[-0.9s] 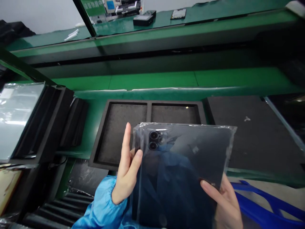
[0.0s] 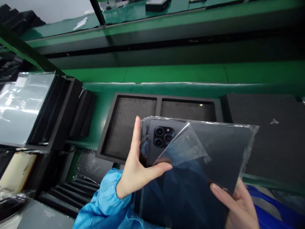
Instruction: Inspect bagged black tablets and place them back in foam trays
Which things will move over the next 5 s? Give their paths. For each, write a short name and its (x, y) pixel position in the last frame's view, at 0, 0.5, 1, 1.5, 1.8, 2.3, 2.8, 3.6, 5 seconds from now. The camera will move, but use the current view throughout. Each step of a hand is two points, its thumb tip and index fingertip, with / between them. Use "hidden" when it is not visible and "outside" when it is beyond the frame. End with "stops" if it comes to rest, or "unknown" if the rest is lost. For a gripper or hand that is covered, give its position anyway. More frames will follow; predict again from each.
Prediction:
bagged black tablet: (144, 149) (145, 148) (145, 146) (143, 146) (154, 148) (186, 157) (189, 162) (183, 168) (180, 191)
bagged black tablet: (193, 175) (190, 174) (189, 172) (187, 172) (188, 169) (194, 177) (195, 189) (191, 202) (193, 219)
left hand: (171, 162)/(136, 117) (171, 160)/(138, 116) (171, 158)/(137, 115) (171, 157)/(135, 115) (168, 157)/(136, 111) (140, 153)/(148, 143) (131, 158)/(150, 145) (141, 163)/(146, 150) (118, 172)/(143, 169)
right hand: (206, 176)/(208, 161) (205, 172)/(208, 157) (202, 174)/(208, 157) (201, 171)/(208, 153) (205, 168)/(215, 151) (219, 167)/(217, 152) (229, 172)/(216, 152) unknown

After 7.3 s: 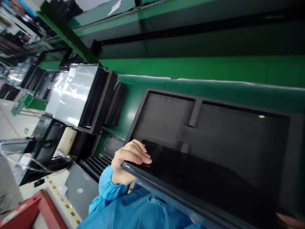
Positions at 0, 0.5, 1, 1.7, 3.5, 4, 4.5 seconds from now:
bagged black tablet: (203, 184) (195, 182) (208, 120) hidden hidden (277, 205) (259, 227)
bagged black tablet: (191, 207) (180, 199) (216, 150) hidden hidden outside outside
left hand: (140, 173)/(139, 164) (149, 158)/(148, 148) (168, 157)/(158, 141) unknown

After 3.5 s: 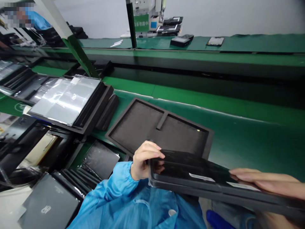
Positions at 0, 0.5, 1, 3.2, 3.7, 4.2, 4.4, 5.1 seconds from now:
bagged black tablet: (205, 173) (209, 172) (194, 174) (186, 193) (192, 200) (199, 189) (193, 195) (172, 140)
bagged black tablet: (205, 193) (211, 192) (191, 192) (196, 151) (200, 151) (204, 145) (200, 147) (214, 138)
left hand: (167, 169)/(159, 155) (159, 150)/(160, 150) (147, 152)/(151, 149) unknown

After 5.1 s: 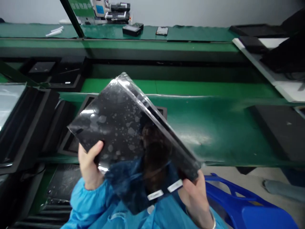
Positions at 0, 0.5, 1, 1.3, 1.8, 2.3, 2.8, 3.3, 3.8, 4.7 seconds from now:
bagged black tablet: (129, 143) (130, 165) (131, 161) (131, 161) (130, 165) (131, 164) (134, 166) (136, 165) (139, 166) (135, 166)
bagged black tablet: (164, 127) (174, 145) (175, 143) (175, 143) (175, 148) (174, 134) (175, 135) (177, 144) (179, 147) (179, 149)
left hand: (107, 128)/(97, 118) (109, 136)/(102, 120) (105, 138)/(100, 122) (105, 137)/(100, 121) (111, 142)/(104, 123) (112, 144)/(105, 125) (112, 141)/(108, 125) (114, 140)/(111, 126) (118, 140)/(114, 126) (115, 141)/(111, 123)
right hand: (183, 175)/(179, 148) (171, 198)/(168, 151) (171, 202)/(164, 153) (171, 206)/(168, 155) (167, 176)/(160, 162) (167, 156)/(184, 174) (174, 151)/(182, 172) (180, 155)/(181, 176) (180, 157)/(181, 178) (180, 154)/(183, 171)

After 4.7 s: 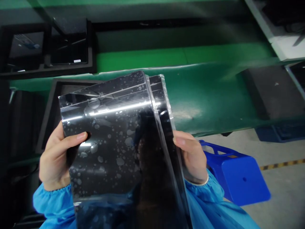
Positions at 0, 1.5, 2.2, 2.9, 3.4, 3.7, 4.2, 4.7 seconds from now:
bagged black tablet: (122, 156) (70, 120) (72, 123) (121, 116) (163, 105) (195, 110) (211, 101) (211, 101)
bagged black tablet: (168, 130) (128, 124) (127, 122) (164, 99) (197, 91) (227, 94) (242, 91) (242, 91)
black foam tray: (95, 120) (95, 120) (99, 125) (145, 106) (181, 97) (209, 102) (226, 95) (226, 95)
black foam tray: (47, 51) (47, 51) (47, 51) (47, 51) (47, 51) (47, 51) (82, 38) (83, 32)
bagged black tablet: (25, 50) (25, 50) (25, 50) (25, 50) (25, 50) (25, 50) (60, 43) (58, 38)
bagged black tablet: (70, 43) (70, 43) (70, 43) (70, 43) (70, 43) (70, 43) (106, 23) (115, 12)
left hand: (90, 134)/(83, 112) (59, 96)/(60, 86) (59, 118)/(48, 120) (95, 119)/(89, 116) (131, 110)/(124, 108) (163, 123)/(161, 111) (107, 73)/(105, 65) (100, 59)/(100, 59)
right hand: (169, 135)/(174, 152) (143, 115)/(140, 119) (141, 117)/(144, 117) (166, 126)/(161, 114) (203, 108)/(202, 97) (221, 110)/(217, 102) (214, 109)/(221, 98) (181, 120)/(184, 108)

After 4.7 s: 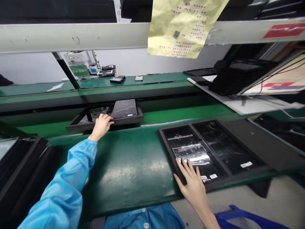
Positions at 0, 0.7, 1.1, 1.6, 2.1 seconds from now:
black foam tray: (109, 116) (106, 171) (99, 175) stops
bagged black tablet: (94, 116) (93, 178) (99, 180) (44, 194) (105, 198)
bagged black tablet: (125, 109) (141, 159) (145, 159) (181, 154) (167, 178)
left hand: (114, 122)/(114, 122) (123, 191)/(125, 187) (112, 166)/(110, 149) (42, 172)/(31, 154) (77, 185)/(63, 163)
right hand: (178, 173)/(177, 159) (142, 169)/(137, 162) (117, 162)/(124, 163) (172, 146)/(180, 126) (168, 178)/(171, 172)

